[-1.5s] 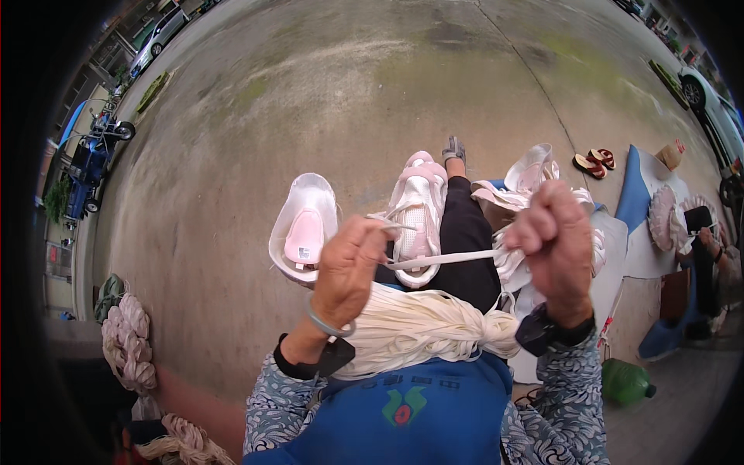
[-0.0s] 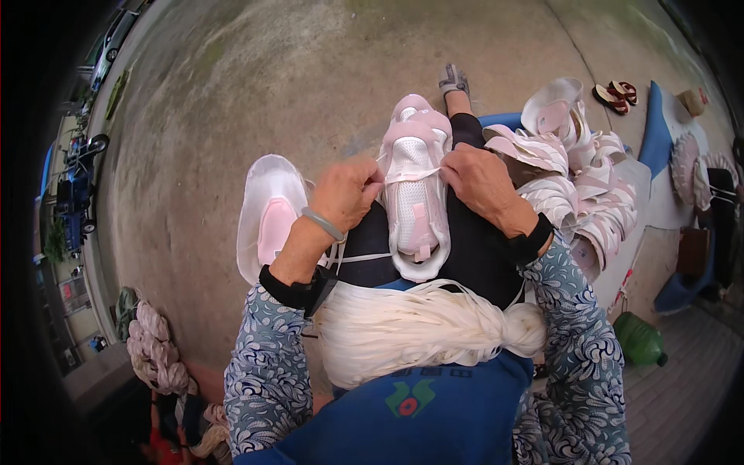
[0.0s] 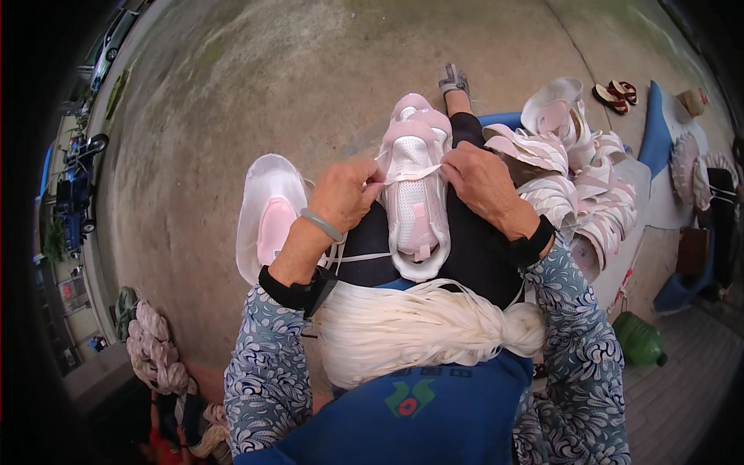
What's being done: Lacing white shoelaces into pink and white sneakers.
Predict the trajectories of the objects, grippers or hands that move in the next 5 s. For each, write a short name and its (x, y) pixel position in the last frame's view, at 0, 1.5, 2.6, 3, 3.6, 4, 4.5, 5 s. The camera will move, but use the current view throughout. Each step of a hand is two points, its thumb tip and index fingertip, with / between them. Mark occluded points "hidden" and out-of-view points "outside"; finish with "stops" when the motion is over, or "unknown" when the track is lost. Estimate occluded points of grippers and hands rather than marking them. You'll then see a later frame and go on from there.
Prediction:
white shoelace: (413, 176) (413, 176) (414, 175) (424, 179) (422, 164) (434, 175) (425, 169) (428, 177)
left hand: (376, 179)/(376, 172) (383, 174)/(381, 173) (395, 180)/(389, 164) (403, 193)/(397, 176) (402, 174)/(400, 160) (419, 189)/(410, 171) (421, 194)/(416, 181) (419, 188)/(414, 182)
right hand: (447, 168)/(445, 163) (439, 172)/(446, 178) (430, 179)/(440, 176) (436, 215)/(447, 186) (449, 188)/(440, 170) (452, 193)/(446, 179) (444, 189)/(441, 171) (439, 196)/(439, 175)

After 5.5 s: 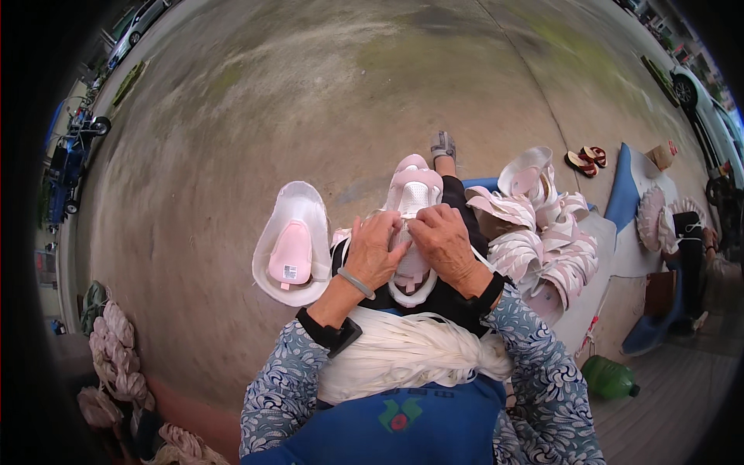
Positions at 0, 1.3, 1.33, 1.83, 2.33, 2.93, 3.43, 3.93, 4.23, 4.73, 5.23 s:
pink and white sneaker upper: (413, 221) (401, 231) (402, 231) (409, 229) stops
white shoelace: (406, 222) (413, 236) (416, 236) (411, 216) (547, 262) (419, 230) (420, 239) (408, 233) (416, 240) (417, 237) (429, 244)
left hand: (403, 244)/(399, 223) (387, 198)/(373, 181) (393, 194)/(376, 179) (419, 186)/(401, 182) (422, 182)/(406, 180) (395, 204)/(385, 191) (421, 190)/(395, 165) (396, 237)/(387, 219) (393, 238)/(384, 224) (426, 198)/(398, 161) (410, 219)/(398, 216)
right hand: (416, 233)/(416, 224) (437, 269)/(442, 275) (441, 265)/(444, 270) (429, 209)/(428, 227) (703, 310)/(696, 317) (440, 228)/(443, 219) (437, 249)/(435, 256) (417, 222)/(423, 215) (426, 216)/(428, 229) (431, 240)/(437, 246) (430, 262)/(444, 254)

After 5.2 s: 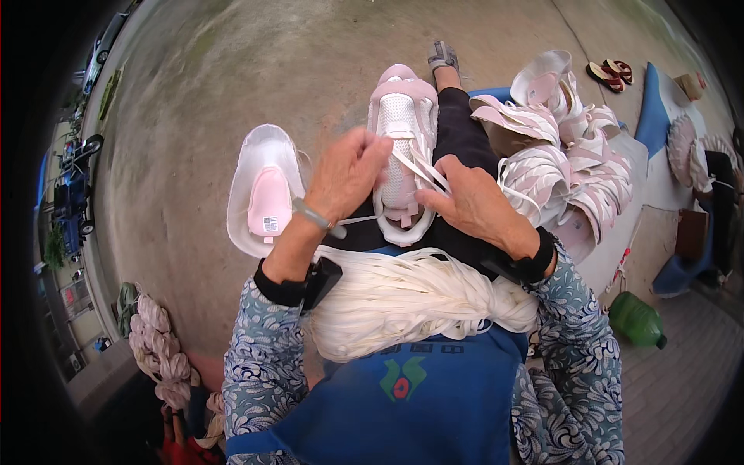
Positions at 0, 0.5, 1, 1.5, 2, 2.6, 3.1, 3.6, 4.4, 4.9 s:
white shoelace: (423, 171) (411, 164) (418, 170) (423, 172) (367, 233) (341, 265) (419, 329) (374, 279) (398, 244) (435, 245)
left hand: (392, 144)/(382, 142) (389, 213)/(402, 214) (380, 201)/(396, 204) (383, 206)/(410, 208) (374, 193)/(403, 196) (321, 186)/(334, 183) (374, 204)/(392, 214) (413, 247)/(401, 214) (430, 284)/(412, 289) (488, 326)/(470, 324)
right hand: (425, 193)/(445, 181) (429, 193)/(440, 187) (437, 194)/(448, 186) (440, 198)/(449, 188) (356, 331)/(367, 318) (421, 379)/(436, 367) (546, 456)/(536, 443) (411, 427)/(392, 393) (476, 430)/(445, 410) (420, 186)/(403, 203)

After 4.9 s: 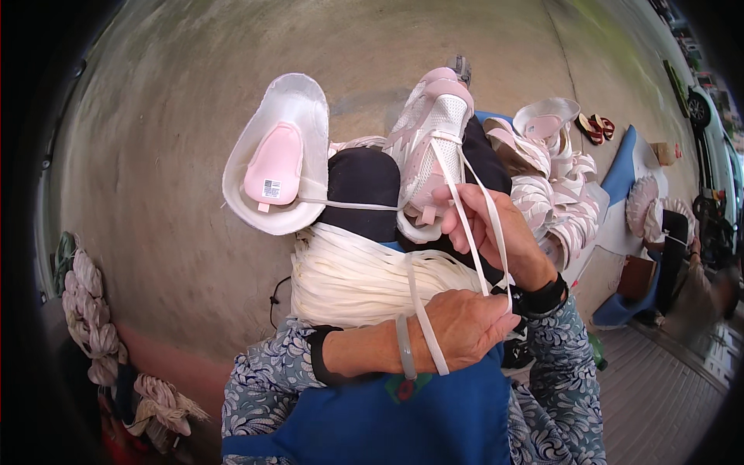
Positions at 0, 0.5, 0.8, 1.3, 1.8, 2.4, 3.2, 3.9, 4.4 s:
white shoelace: (471, 244) (367, 188) (378, 148) (377, 156) (443, 151) (464, 203) (433, 177) (436, 213) (466, 223)
left hand: (515, 323)/(493, 321) (284, 227)/(313, 250) (133, 211)/(137, 228) (73, 252)/(75, 241) (233, 129)/(248, 118) (411, 173)/(402, 205) (422, 250)/(430, 236) (408, 207)/(417, 209) (461, 182)/(419, 186)
right hand: (464, 186)/(436, 198) (491, 186)/(480, 202) (519, 186)/(512, 199) (512, 196)/(507, 202) (517, 273)/(507, 271) (498, 330)/(493, 320) (428, 187)/(444, 189) (477, 351)/(475, 340) outside/(461, 439)

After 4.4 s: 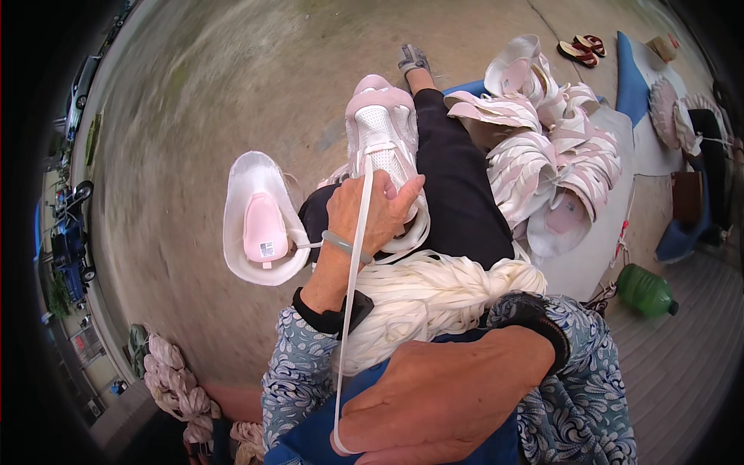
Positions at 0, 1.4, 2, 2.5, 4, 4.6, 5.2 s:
white shoelace: (356, 256) (379, 164) (379, 163) (382, 159) (370, 164) (381, 160) (398, 157)
left hand: (415, 185)/(384, 202) (160, 280)/(160, 270) (338, 177)/(336, 182) (331, 158)/(330, 158) (346, 172)/(351, 171) (349, 170)/(350, 170) (359, 168)/(352, 164)
right hand: outside/(374, 451) (562, 175)/(558, 176) (438, 165)/(429, 153) (442, 182)/(435, 159) (398, 186)/(403, 173) (463, 211)/(458, 192) (472, 193)/(476, 189)

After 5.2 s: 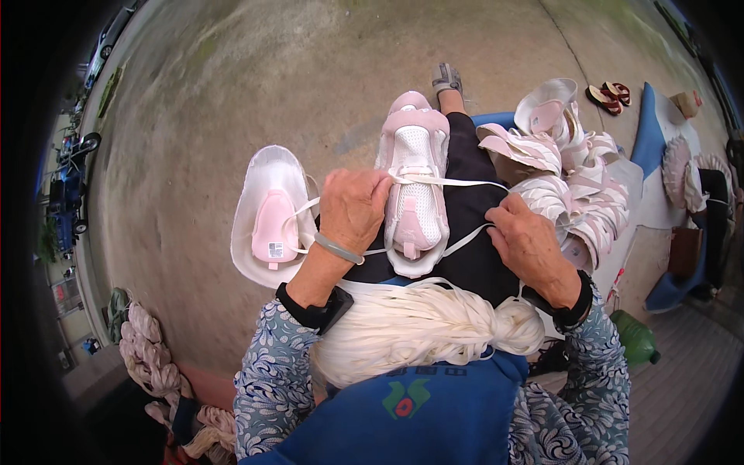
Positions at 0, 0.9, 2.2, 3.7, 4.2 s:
white shoelace: (430, 180) (421, 182) (409, 178) (424, 169) (421, 171)
left hand: (390, 184)/(382, 178) (384, 197)/(390, 187) (381, 221)/(369, 218) (405, 179)/(385, 177) (388, 182)/(385, 186)
right hand: (495, 229)/(500, 225) (450, 209)/(455, 206) (442, 180)/(446, 180) (432, 208)/(450, 190) (437, 201)/(437, 182)

